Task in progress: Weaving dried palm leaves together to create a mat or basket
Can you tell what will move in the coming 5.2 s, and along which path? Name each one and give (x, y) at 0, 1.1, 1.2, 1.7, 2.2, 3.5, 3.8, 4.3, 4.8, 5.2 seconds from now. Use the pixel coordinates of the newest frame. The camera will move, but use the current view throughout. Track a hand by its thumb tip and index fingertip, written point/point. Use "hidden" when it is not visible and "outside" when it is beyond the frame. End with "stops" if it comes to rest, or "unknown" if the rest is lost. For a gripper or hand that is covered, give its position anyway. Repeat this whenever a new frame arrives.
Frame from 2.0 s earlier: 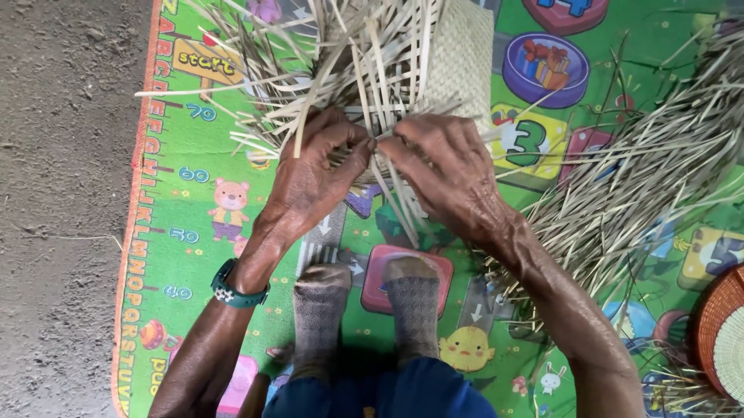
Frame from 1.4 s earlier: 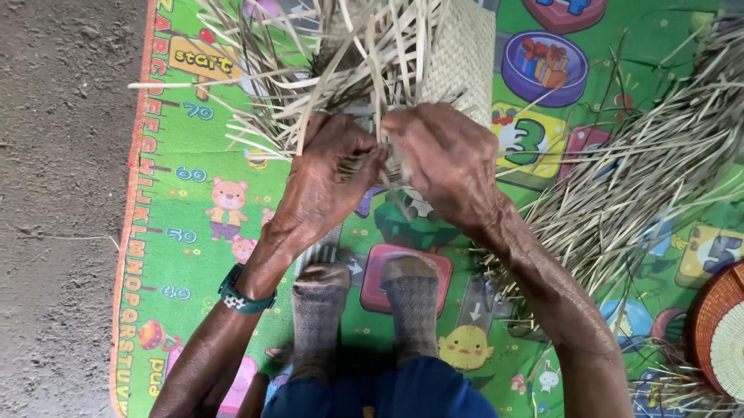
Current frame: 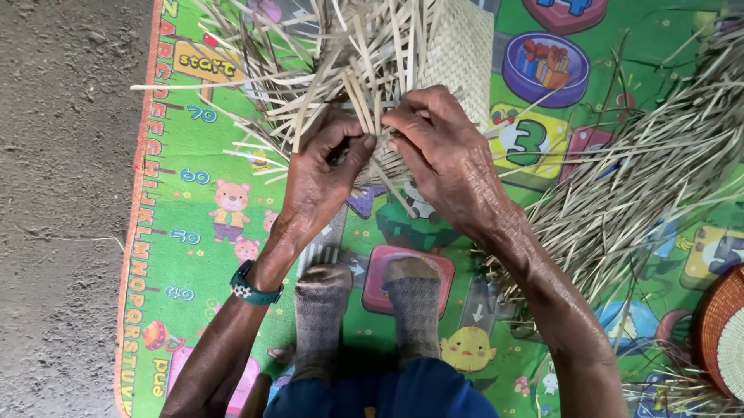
left hand: (372, 145)/(368, 137) (358, 126)/(363, 151) (365, 129)/(367, 153) (380, 135)/(378, 157) (377, 142)/(384, 144) (374, 148)/(379, 147) (375, 148)/(376, 141) (388, 147)/(377, 153) (383, 144)/(346, 92) (377, 159)/(365, 129)
right hand: (394, 144)/(384, 118) (390, 177)/(379, 169) (392, 176)/(380, 164) (409, 143)/(400, 127) (403, 134)/(386, 133) (393, 127)/(389, 122) (398, 161)/(396, 158) (398, 133)/(378, 120) (401, 130)/(375, 116) (399, 149)/(390, 145)

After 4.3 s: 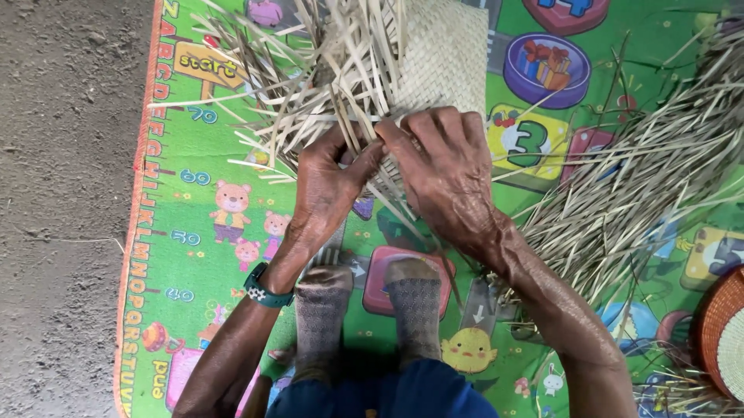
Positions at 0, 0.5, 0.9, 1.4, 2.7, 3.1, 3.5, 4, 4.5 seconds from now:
partly woven palm-leaf basket: (393, 79) (393, 80) (398, 80) (390, 77) (387, 87) (375, 79) stops
left hand: (387, 148)/(376, 155) (382, 145)/(345, 94) (377, 161)/(364, 131) (377, 140)/(360, 137) (368, 159)/(356, 163) (352, 151)/(357, 136) (350, 149)/(349, 138) (332, 169)/(340, 174) (339, 172)/(342, 162)
right hand: (397, 135)/(377, 122) (400, 131)/(374, 117) (398, 150)/(390, 146) (379, 154)/(387, 149) (268, 304)/(270, 307) (356, 163)/(342, 148) (367, 140)/(356, 126) (376, 135)/(368, 126) (377, 129)/(378, 122)

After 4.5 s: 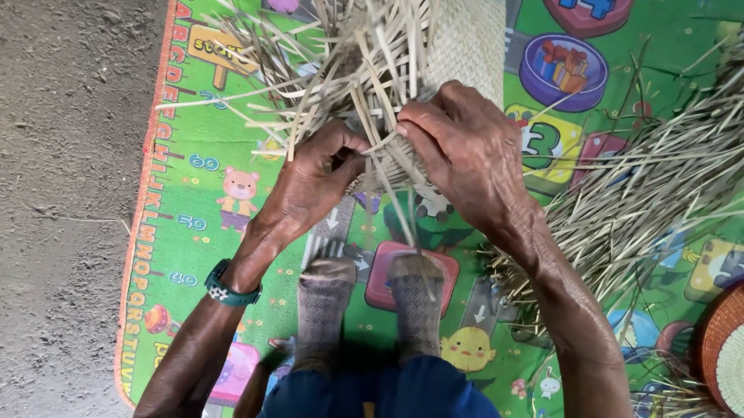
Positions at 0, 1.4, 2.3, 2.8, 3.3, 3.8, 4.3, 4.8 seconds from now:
left hand: (358, 166)/(363, 156) (370, 164)/(376, 158) (385, 169)/(387, 162) (384, 166)/(377, 175) (385, 162)/(383, 165) (384, 160)/(376, 170) (385, 164)/(391, 163) (373, 150)/(389, 137)
right hand: (403, 125)/(404, 117) (396, 150)/(379, 138) (408, 151)/(426, 156) (435, 114)/(452, 131) (396, 145)/(395, 138) (392, 133)/(397, 129) (405, 140)/(401, 141) (403, 154)/(396, 154)

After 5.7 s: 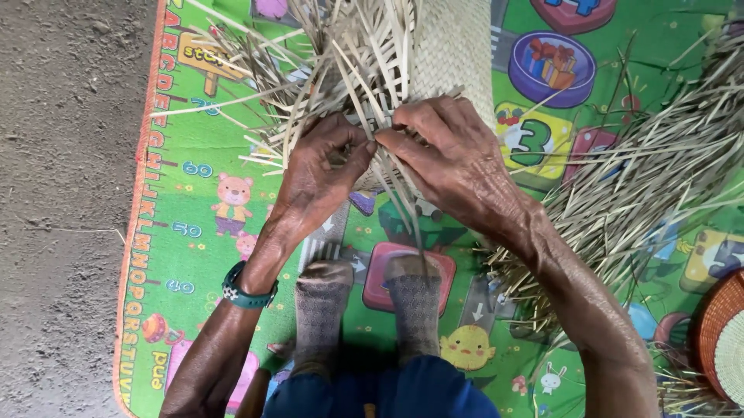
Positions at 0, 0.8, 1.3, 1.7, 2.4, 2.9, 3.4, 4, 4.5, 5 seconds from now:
left hand: (371, 151)/(365, 157) (386, 154)/(381, 153) (382, 152)/(386, 142) (386, 154)/(389, 133) (379, 146)/(375, 149) (367, 136)/(374, 139) (375, 133)/(381, 149) (387, 145)/(383, 133) (375, 140)/(384, 142) (380, 145)/(384, 145)
right hand: (393, 148)/(387, 136) (401, 138)/(394, 135) (408, 126)/(393, 112) (399, 128)/(401, 123) (414, 135)/(397, 140) (413, 163)/(393, 159) (421, 155)/(416, 144) (400, 141)/(412, 137) (411, 145)/(412, 131) (400, 139)/(392, 144)

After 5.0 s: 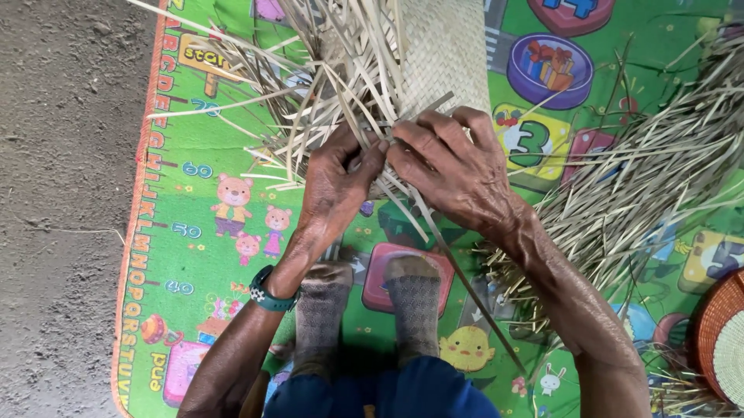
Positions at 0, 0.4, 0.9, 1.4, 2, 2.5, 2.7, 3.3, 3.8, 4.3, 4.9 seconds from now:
left hand: (379, 145)/(383, 145) (385, 153)/(386, 148) (371, 149)/(376, 140) (386, 151)/(387, 138) (375, 142)/(371, 133) (376, 140)/(372, 130) (370, 131)/(364, 129) (380, 143)/(368, 127) (370, 152)/(346, 137) (365, 158)/(346, 179) (382, 153)/(363, 172)
right hand: (400, 140)/(391, 145) (407, 111)/(407, 94) (392, 132)/(386, 132) (384, 115)/(387, 123) (398, 132)/(386, 122) (387, 156)/(381, 143) (394, 176)/(391, 169) (464, 142)/(443, 132) (382, 156)/(365, 127) (350, 195)/(358, 201) (316, 280)/(309, 284)

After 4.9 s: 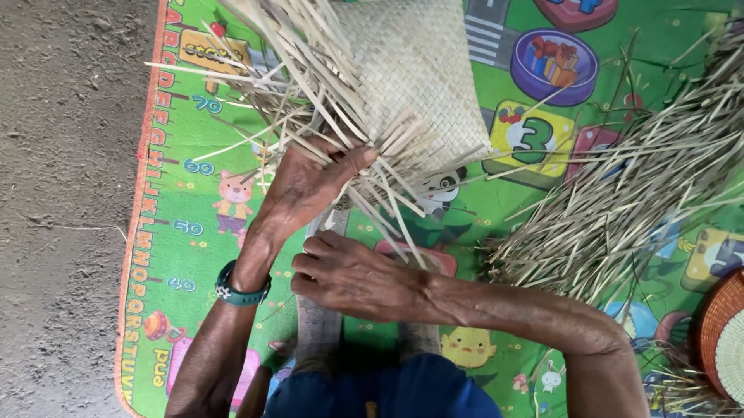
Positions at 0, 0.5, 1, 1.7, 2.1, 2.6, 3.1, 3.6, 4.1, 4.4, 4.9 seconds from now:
partly woven palm-leaf basket: (381, 84) (381, 91) (376, 82) (376, 75) (387, 79) (289, 86) (279, 97) (270, 89) (299, 99) (290, 100) (308, 101)
left hand: (376, 152)/(359, 171) (370, 152)/(356, 150) (345, 161)/(329, 174) (331, 189)/(333, 173) (333, 151)/(335, 145) (334, 145)/(330, 147) (335, 157)/(328, 165) (314, 166)/(312, 160) (328, 154)/(323, 151) (310, 115)/(306, 122) (295, 103)/(284, 114)
right hand: (314, 279)/(308, 282) (281, 314)/(278, 314) (428, 135)/(438, 103) (438, 117)/(454, 76) (450, 130)/(474, 92) (377, 161)/(379, 132) (431, 143)/(413, 148) (319, 193)/(323, 174) (337, 183)/(341, 170) (331, 150)/(338, 128) (377, 158)/(375, 152)

